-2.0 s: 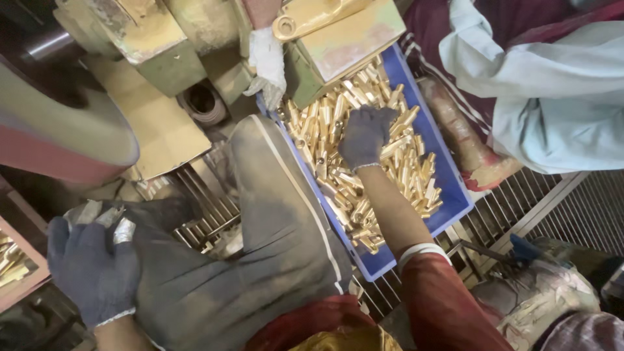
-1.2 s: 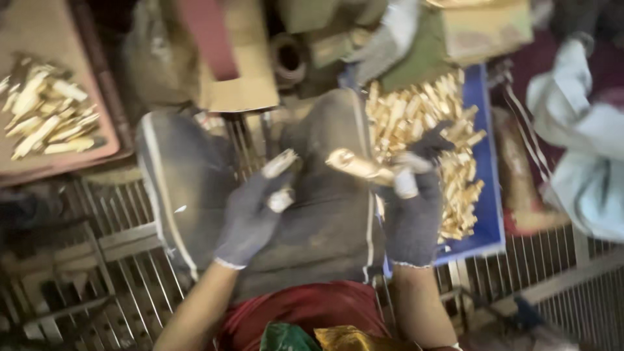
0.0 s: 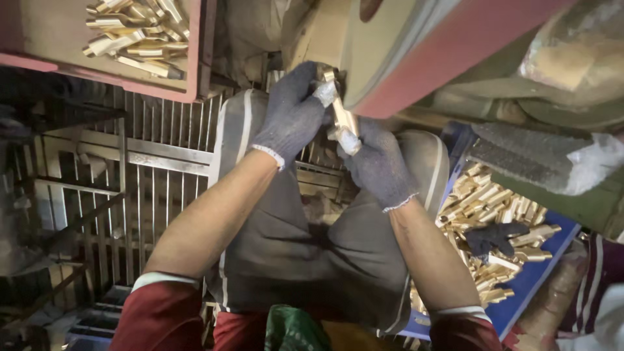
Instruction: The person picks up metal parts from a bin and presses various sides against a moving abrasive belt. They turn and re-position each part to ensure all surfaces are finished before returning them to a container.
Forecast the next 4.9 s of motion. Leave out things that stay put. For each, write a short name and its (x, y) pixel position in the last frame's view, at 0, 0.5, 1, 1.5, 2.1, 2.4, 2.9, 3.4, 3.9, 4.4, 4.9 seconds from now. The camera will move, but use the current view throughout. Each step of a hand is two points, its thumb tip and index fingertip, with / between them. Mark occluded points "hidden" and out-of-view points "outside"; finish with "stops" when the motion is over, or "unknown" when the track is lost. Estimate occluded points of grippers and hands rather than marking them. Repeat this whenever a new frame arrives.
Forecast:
brass lever handle: (339, 107) (339, 107) (336, 119) (337, 295) (366, 283) (394, 173) (364, 116) (363, 124) (361, 120) (372, 119) (374, 124)
left hand: (332, 86)/(333, 79) (331, 93)/(324, 87) (326, 96)/(327, 97) (325, 291)/(359, 252) (347, 301)/(357, 244) (346, 165)/(349, 148) (333, 102)/(340, 109) (333, 109)/(341, 110) (330, 107)/(337, 104) (335, 121)/(346, 105) (340, 129)/(345, 112)
right hand: (342, 133)/(334, 138) (338, 136)/(334, 127) (352, 138)/(336, 147) (305, 344)/(325, 298) (372, 307)/(389, 267) (411, 189)/(423, 162) (388, 108)/(386, 107) (379, 124)/(383, 113) (377, 114)/(374, 106) (395, 119)/(397, 107) (396, 117)/(393, 107)

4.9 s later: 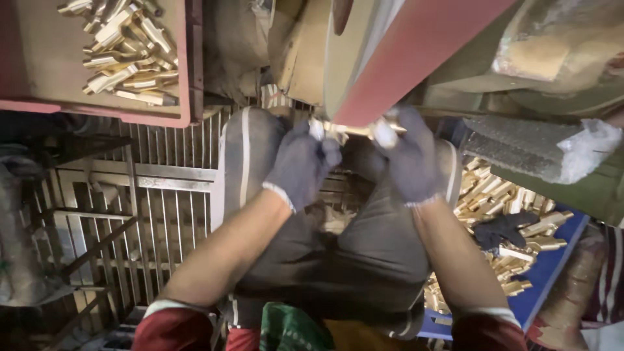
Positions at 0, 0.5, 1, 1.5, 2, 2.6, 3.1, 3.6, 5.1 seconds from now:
brass lever handle: (358, 131) (362, 128) (376, 128) (366, 122) (360, 120) (357, 117) (352, 120) (374, 270) (332, 327)
left hand: (324, 137)/(329, 119) (333, 126)/(339, 109) (336, 116)/(344, 110) (331, 121)/(338, 112) (325, 111)/(331, 98) (315, 121)/(326, 104) (313, 114)/(322, 96) (323, 252)/(347, 232) (312, 296)/(341, 267)
right hand: (378, 124)/(376, 112) (379, 131)/(384, 119) (397, 129)/(398, 121) (380, 124)/(382, 107) (381, 110)/(375, 99) (377, 122)/(379, 103) (371, 113)/(370, 104) (386, 288)/(404, 250) outside/(349, 312)

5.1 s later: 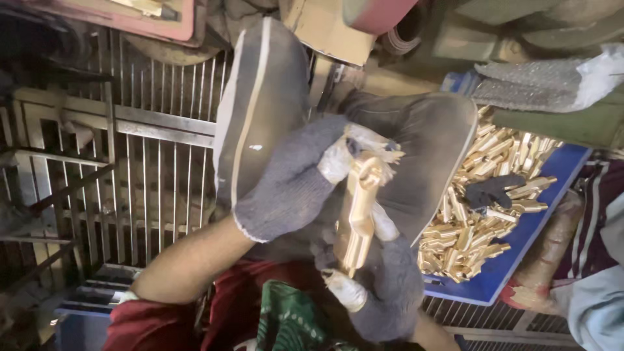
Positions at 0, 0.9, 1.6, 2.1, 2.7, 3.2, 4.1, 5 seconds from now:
brass lever handle: (359, 212) (364, 119) (351, 66) (354, 95) (365, 78) (347, 61) (319, 115) outside
left hand: (351, 155)/(372, 145) (349, 119)/(371, 103) (343, 43)/(351, 58) (343, 80)/(363, 84) (346, 76)/(367, 54) (342, 47)/(347, 60) (332, 131)/(320, 100) (182, 11)/outside
right hand: (331, 274)/(371, 208) (371, 131)/(350, 114) (341, 68)/(331, 73) (343, 107)/(333, 107) (345, 99)/(342, 73) (334, 78)/(324, 72) (311, 160)/(302, 133) (281, 110)/(284, 110)

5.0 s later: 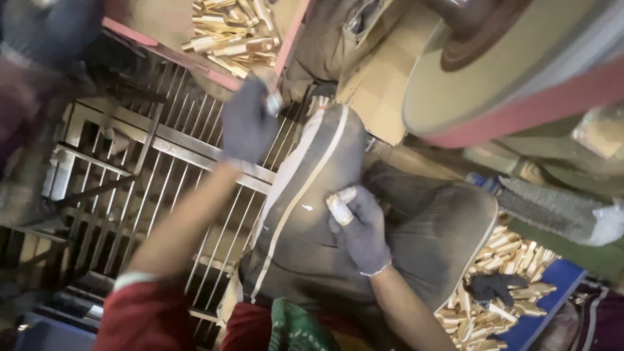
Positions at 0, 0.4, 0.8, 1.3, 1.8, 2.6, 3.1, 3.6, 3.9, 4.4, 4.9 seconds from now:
brass lever handle: hidden hidden hidden hidden (505, 307) (403, 239) (403, 168) (393, 153) (399, 153) (391, 157) (408, 298)
left hand: (266, 110)/(269, 86) (354, 200)/(367, 186) (353, 195)/(363, 181) (354, 198)/(363, 186) (398, 261)/(401, 229) (399, 233)/(405, 207) (398, 159)/(401, 135) (390, 131)/(385, 127) (393, 131)/(384, 124) (386, 133)/(381, 138) (420, 273)/(437, 251)
right hand: (334, 204)/(336, 204) (475, 270)/(479, 260) (480, 284)/(497, 274) (473, 269)/(481, 261) (534, 320)/(544, 311) (401, 253)/(415, 232) (395, 192)/(394, 176) (392, 173)/(379, 180) (399, 177)/(395, 161) (397, 176)/(383, 181) (356, 341)/(373, 310)

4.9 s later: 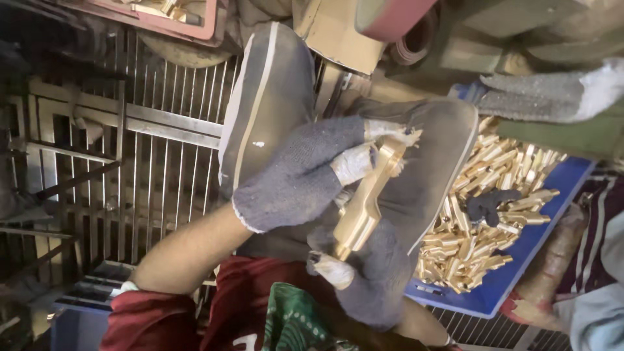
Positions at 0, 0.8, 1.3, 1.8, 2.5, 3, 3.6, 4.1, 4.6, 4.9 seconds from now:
brass lever handle: (369, 197) (355, 224) (332, 175) (336, 155) (333, 135) (358, 150) (396, 174) (406, 106) (393, 34) (388, 38)
left hand: (372, 158)/(397, 132) (334, 222)/(361, 182) (329, 151)/(336, 139) (332, 130)/(333, 120) (340, 104)/(334, 94) (384, 45)/(371, 89) (384, 157)/(400, 139) (401, 92)/(399, 64) outside (379, 1)/(371, 6)
right hand: (318, 255)/(337, 222) (348, 262)/(358, 228) (327, 201)/(321, 192) (333, 175)/(324, 164) (320, 155)/(313, 150) (318, 156)/(312, 155) (385, 190)/(382, 178) (406, 135)/(412, 106) (399, 58)/(385, 67) (395, 51)/(379, 70)

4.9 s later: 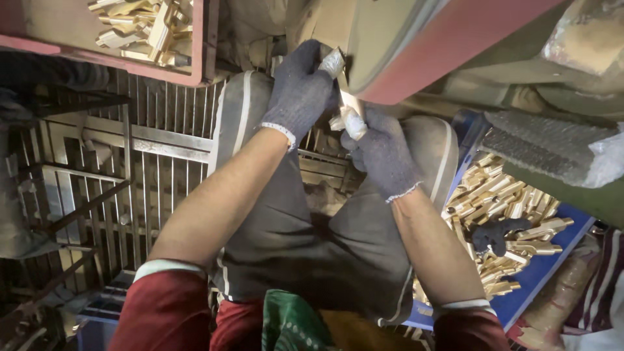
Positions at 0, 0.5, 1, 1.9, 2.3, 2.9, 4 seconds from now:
brass lever handle: (346, 96) (346, 104) (354, 266) (386, 192) (378, 110) (365, 107) (379, 107)
left hand: (337, 60)/(332, 61) (336, 71)/(333, 70) (348, 240)/(377, 210) (335, 186)/(349, 166) (341, 101)/(350, 101) (336, 93)/(342, 100) (335, 110)/(346, 86)
right hand: (350, 112)/(338, 127) (347, 124)/(337, 134) (319, 310)/(329, 275) (399, 207)/(422, 184) (400, 105)/(405, 98) (388, 103)/(393, 94) (402, 99)/(404, 93)

